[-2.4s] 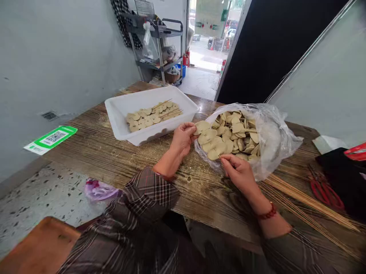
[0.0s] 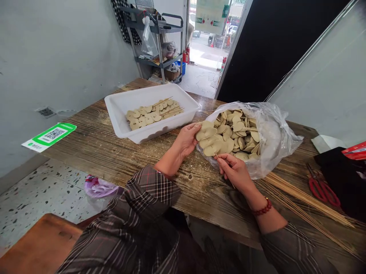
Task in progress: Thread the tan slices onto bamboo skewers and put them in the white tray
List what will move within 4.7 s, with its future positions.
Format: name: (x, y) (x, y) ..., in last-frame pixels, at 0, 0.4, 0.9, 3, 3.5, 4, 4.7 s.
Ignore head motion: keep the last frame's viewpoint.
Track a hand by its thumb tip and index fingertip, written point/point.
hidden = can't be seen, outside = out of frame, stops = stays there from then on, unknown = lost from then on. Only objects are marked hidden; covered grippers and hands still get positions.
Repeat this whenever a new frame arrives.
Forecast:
bamboo skewer with tan slices: (213, 151) (213, 149) (222, 139) hidden (156, 119) (155, 116) hidden
tan slice: (206, 127) (204, 127) (214, 118) hidden hidden hidden hidden
left hand: (205, 124)/(206, 125) (204, 126)/(205, 125) (209, 128)/(209, 125) (214, 133)/(214, 136) (212, 133)/(216, 134) (215, 134)/(215, 135) (217, 134)/(216, 134)
right hand: (218, 159)/(214, 161) (220, 160)/(217, 161) (233, 148)/(231, 146) outside (175, 114)/(166, 116) (178, 106)/(172, 108) (275, 186)/(269, 184)

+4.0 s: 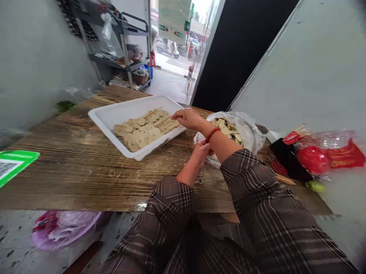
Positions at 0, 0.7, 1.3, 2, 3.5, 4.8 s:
bamboo skewer: hidden hidden (276, 173) (281, 161) (232, 159) (232, 163)
left hand: (217, 140)/(215, 141) (218, 140)/(216, 140) (217, 141)/(217, 142) (215, 148)/(215, 146) (219, 142)/(215, 140) (219, 145)/(217, 143)
right hand: (179, 119)/(171, 120) (260, 172)/(255, 172) (262, 174)/(260, 176) (281, 159)/(277, 155) (226, 156)/(219, 151) (224, 156)/(216, 153)

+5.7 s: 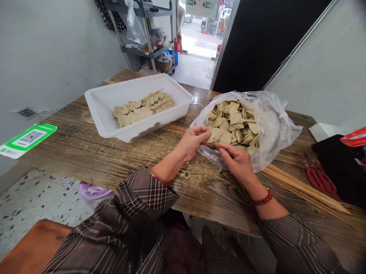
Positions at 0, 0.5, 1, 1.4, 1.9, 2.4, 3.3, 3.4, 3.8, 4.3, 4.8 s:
bamboo skewer: (228, 158) (228, 159) (226, 157) (225, 155) (232, 151) (245, 146) (246, 145) (245, 145) (242, 146) (241, 145) (228, 151)
tan slice: (214, 135) (216, 137) (214, 136) (214, 136) (224, 134) (236, 126) (237, 124) (235, 125) (232, 129) (231, 129) (216, 139)
tan slice: hidden hidden hidden hidden hidden hidden hidden hidden hidden (212, 134) (205, 124)
left hand: (214, 135)/(212, 133) (215, 139)/(216, 134) (219, 135)/(216, 139) (212, 126)/(208, 132) (221, 134)/(219, 137) (223, 143)/(219, 138) (221, 135)/(221, 133) (216, 136)/(217, 134) (206, 135)/(207, 133) (209, 132)/(204, 132) (206, 127)/(201, 122)
right hand: (220, 151)/(214, 146) (220, 149)/(215, 148) (219, 149)/(215, 151) (219, 150)/(212, 148) (228, 143)/(224, 146) (241, 134)/(236, 137) (243, 134)/(237, 135) (242, 134)/(237, 136) (240, 136)/(235, 138) (239, 136)/(234, 138) (225, 147)/(220, 149)

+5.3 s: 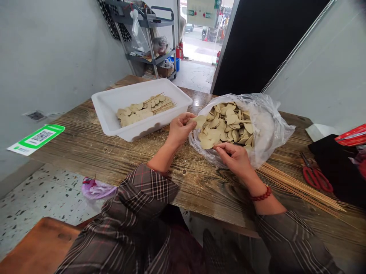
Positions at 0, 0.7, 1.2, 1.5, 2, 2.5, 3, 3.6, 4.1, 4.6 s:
left hand: (198, 124)/(197, 120) (200, 125)/(199, 125) (200, 125)/(198, 124) (199, 124)/(197, 124) (203, 126)/(199, 126) (204, 127)/(201, 126) (205, 123)/(204, 125) (203, 122)/(202, 123) (206, 127)/(205, 127) (208, 129)/(207, 128)

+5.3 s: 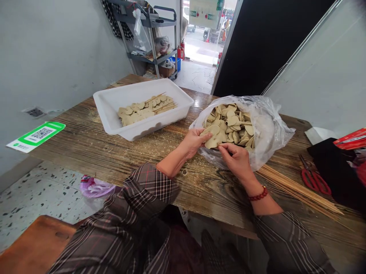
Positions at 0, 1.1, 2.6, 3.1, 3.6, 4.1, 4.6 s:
bamboo skewer: (222, 150) (234, 142) (235, 141) (234, 141) (234, 141) (234, 140) (230, 142)
tan slice: (213, 142) (226, 133) (227, 133) (226, 133) (227, 133) (226, 133) (222, 135)
tan slice: (210, 131) (224, 125) (227, 125) (227, 126) (226, 126) (225, 125) (220, 127)
tan slice: hidden hidden hidden (210, 133) (210, 134) (207, 127) (200, 121)
left hand: (217, 135)/(216, 134) (214, 136)/(215, 138) (204, 128)/(206, 130) (205, 135)/(208, 138) (208, 141)/(210, 137) (205, 127)/(201, 127) (199, 123)/(196, 119)
right hand: (220, 148)/(216, 150) (232, 139)/(230, 144) (234, 139)/(231, 143) (234, 139)/(231, 143) (234, 139)/(231, 143) (234, 139)/(230, 142) (229, 142)/(226, 145)

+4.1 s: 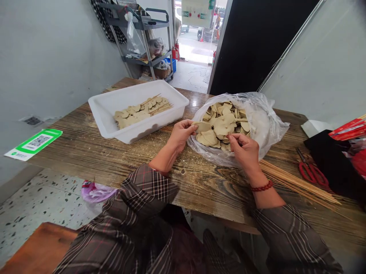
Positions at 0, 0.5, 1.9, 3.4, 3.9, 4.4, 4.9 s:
bamboo skewer: (230, 138) (226, 140) (216, 147) stops
tan slice: (222, 131) (218, 133) (208, 141) (207, 141) (207, 141) (210, 137) (209, 139)
tan slice: (221, 123) (215, 125) (205, 134) (204, 134) (205, 134) (207, 129) (206, 131)
tan slice: (202, 126) (195, 121) (199, 122) (198, 124) (200, 124) (204, 123) (204, 122)
left hand: (200, 126)/(197, 127) (195, 123)/(191, 119) (199, 124)/(195, 122) (195, 122)/(192, 122) (199, 126)/(194, 125) (201, 124)/(197, 126) (199, 122)/(201, 123)
right hand: (229, 137)/(226, 140) (225, 140)/(222, 143) (216, 147)/(214, 150) (215, 148)/(213, 150) (215, 147)/(213, 151) (218, 144)/(215, 147) (216, 145)/(214, 147)

